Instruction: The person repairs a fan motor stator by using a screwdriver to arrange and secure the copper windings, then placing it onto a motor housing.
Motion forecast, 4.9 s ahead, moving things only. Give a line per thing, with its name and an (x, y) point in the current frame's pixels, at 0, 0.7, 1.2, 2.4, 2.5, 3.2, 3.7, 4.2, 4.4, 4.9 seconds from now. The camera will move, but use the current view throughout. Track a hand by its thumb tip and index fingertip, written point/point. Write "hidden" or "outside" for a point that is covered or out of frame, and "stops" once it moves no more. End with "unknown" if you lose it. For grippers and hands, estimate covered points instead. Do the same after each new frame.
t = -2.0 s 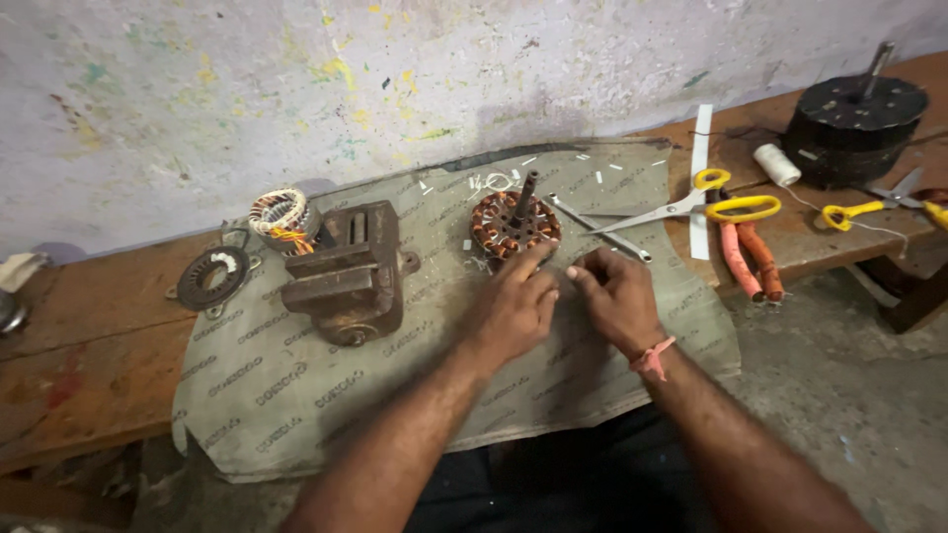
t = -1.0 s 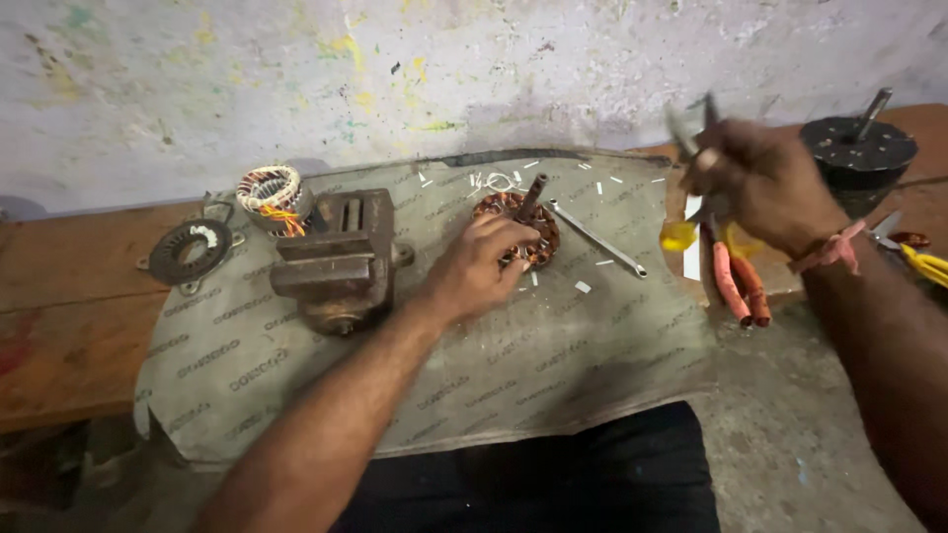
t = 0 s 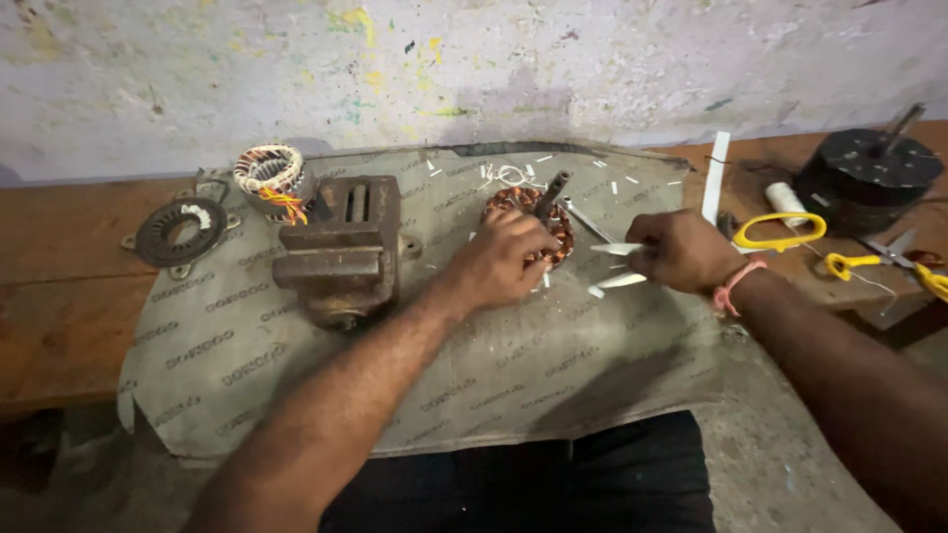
large yellow-handled scissors: (708, 252) (658, 255) (663, 250) (660, 244) (662, 242) (715, 236) (661, 222) (659, 220) (704, 237) (657, 264)
right hand: (633, 259)/(635, 241) (565, 276)/(586, 267) (562, 278)/(578, 265) (558, 277)/(564, 260) (557, 279)/(561, 260) (575, 282)/(590, 246) (568, 268)/(558, 253) (551, 271)/(563, 256) (582, 286)/(610, 267) (544, 269)/(562, 255)

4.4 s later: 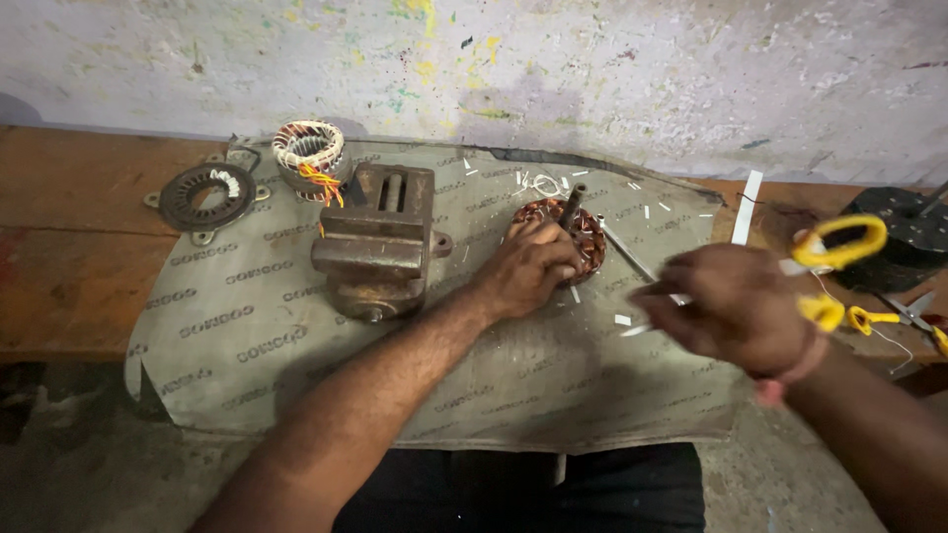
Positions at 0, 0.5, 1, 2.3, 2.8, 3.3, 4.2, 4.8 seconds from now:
large yellow-handled scissors: (770, 275) (702, 295) (702, 291) (763, 268) (708, 231) (701, 217) (665, 332) (706, 347)
right hand: (632, 307)/(663, 292) (582, 285)/(602, 274) (577, 280)/(598, 272) (620, 293)/(637, 272) (599, 268)/(578, 252) (602, 267)/(580, 260) (574, 276)/(600, 275) (611, 292)/(634, 301)

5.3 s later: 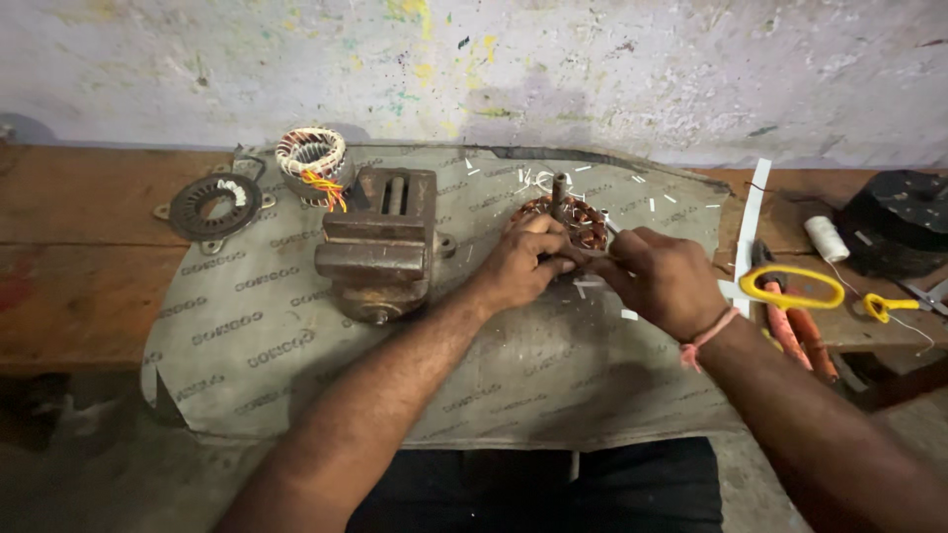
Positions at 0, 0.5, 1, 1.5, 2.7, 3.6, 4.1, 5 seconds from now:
large yellow-handled scissors: (717, 289) (710, 272) (799, 278) (712, 246) (687, 327) (754, 286) (745, 279) (745, 279)
right hand: (597, 266)/(620, 258) (581, 275)/(588, 257) (656, 249)/(684, 249) (583, 278)/(580, 247) (577, 274)/(604, 271) (652, 242)/(671, 242) (599, 278)/(587, 245) (628, 262)/(639, 234)

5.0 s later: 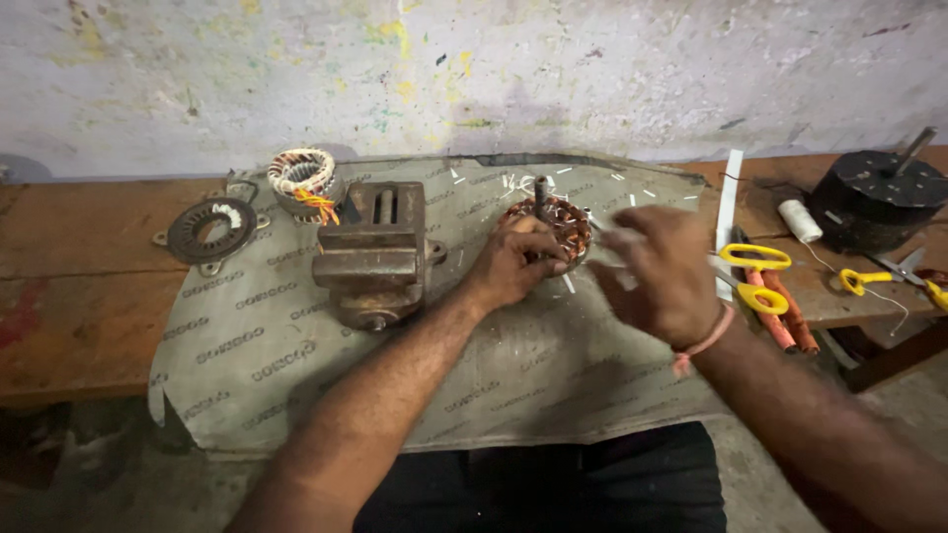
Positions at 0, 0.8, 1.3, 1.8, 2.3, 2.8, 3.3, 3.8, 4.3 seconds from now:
large yellow-handled scissors: (709, 262) (678, 254) (715, 245) (699, 198) (647, 195) (677, 209) (715, 247) (719, 236) (671, 228)
right hand: (601, 252)/(609, 225) (655, 241)/(658, 228) (659, 228)/(657, 217) (627, 245)/(612, 228) (585, 253)/(576, 245) (588, 270)/(596, 263) (635, 238)/(642, 220) (599, 263)/(610, 248) (569, 269)/(563, 249)

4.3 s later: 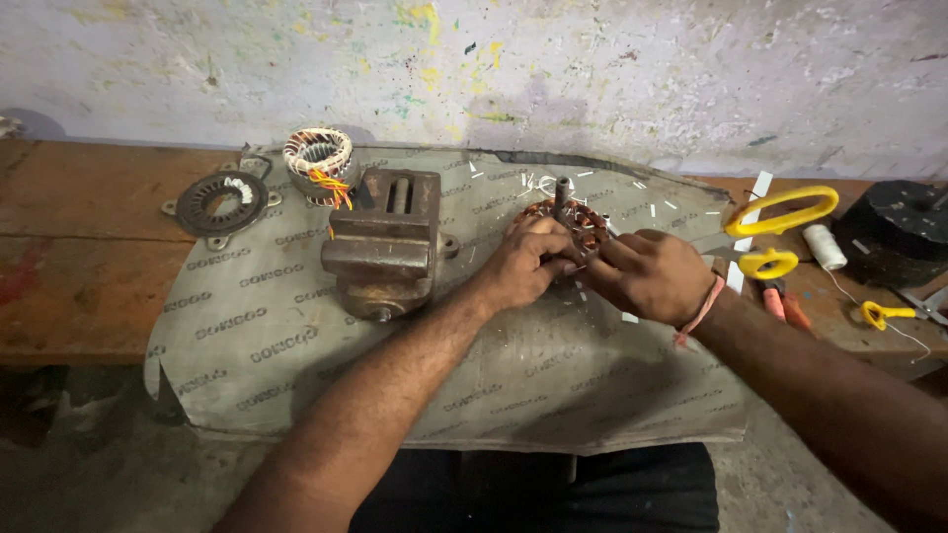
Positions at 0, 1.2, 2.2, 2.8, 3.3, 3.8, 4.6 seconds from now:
large yellow-handled scissors: (707, 246) (702, 293) (708, 279) (797, 322) (712, 269) (788, 309) (707, 308)
right hand: (593, 280)/(588, 257) (579, 279)/(603, 273) (589, 284)/(594, 270) (636, 329)/(670, 294) (590, 283)/(592, 263) (626, 338)/(646, 316) (586, 287)/(605, 282)

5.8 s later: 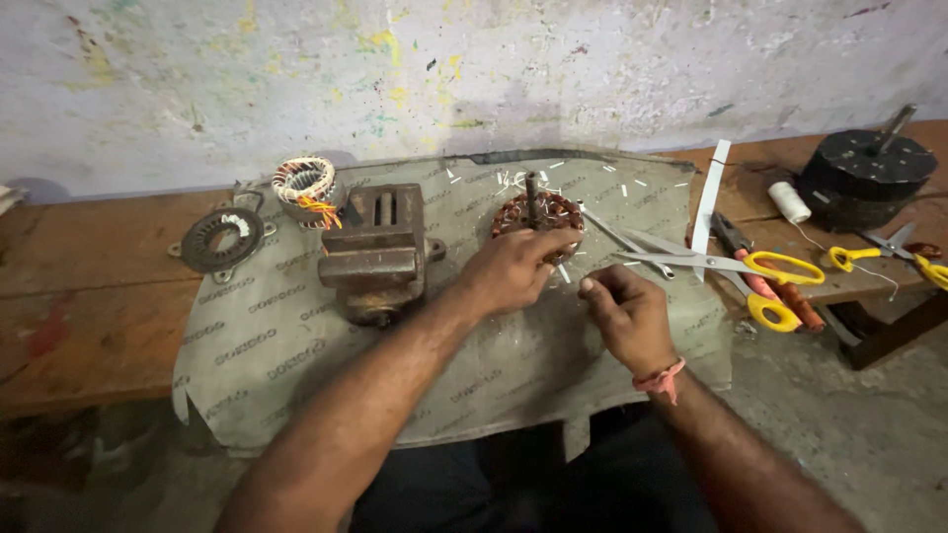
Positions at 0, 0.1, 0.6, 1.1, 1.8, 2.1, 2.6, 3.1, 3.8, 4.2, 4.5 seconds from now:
copper-wound stator with shaft: (539, 228) (539, 228) (539, 228) (539, 228) (539, 228) (539, 228) (539, 228) (539, 228) (547, 239) (568, 239) (561, 245)
left hand: (552, 267)/(580, 234) (555, 267)/(578, 238) (557, 278)/(582, 238) (566, 260)/(573, 240) (560, 274)/(580, 231) (561, 260)/(576, 220) (566, 277)/(580, 239) (533, 306)/(555, 306) (558, 190)/(542, 187) (576, 194)/(565, 188) (579, 201)/(571, 193)
right hand: (585, 281)/(584, 290) (593, 279)/(591, 292) (603, 268)/(597, 282) (591, 289)/(589, 295) (584, 273)/(586, 287) (576, 291)/(582, 290) (582, 275)/(590, 283) (594, 263)/(596, 279) (611, 266)/(621, 266) stops

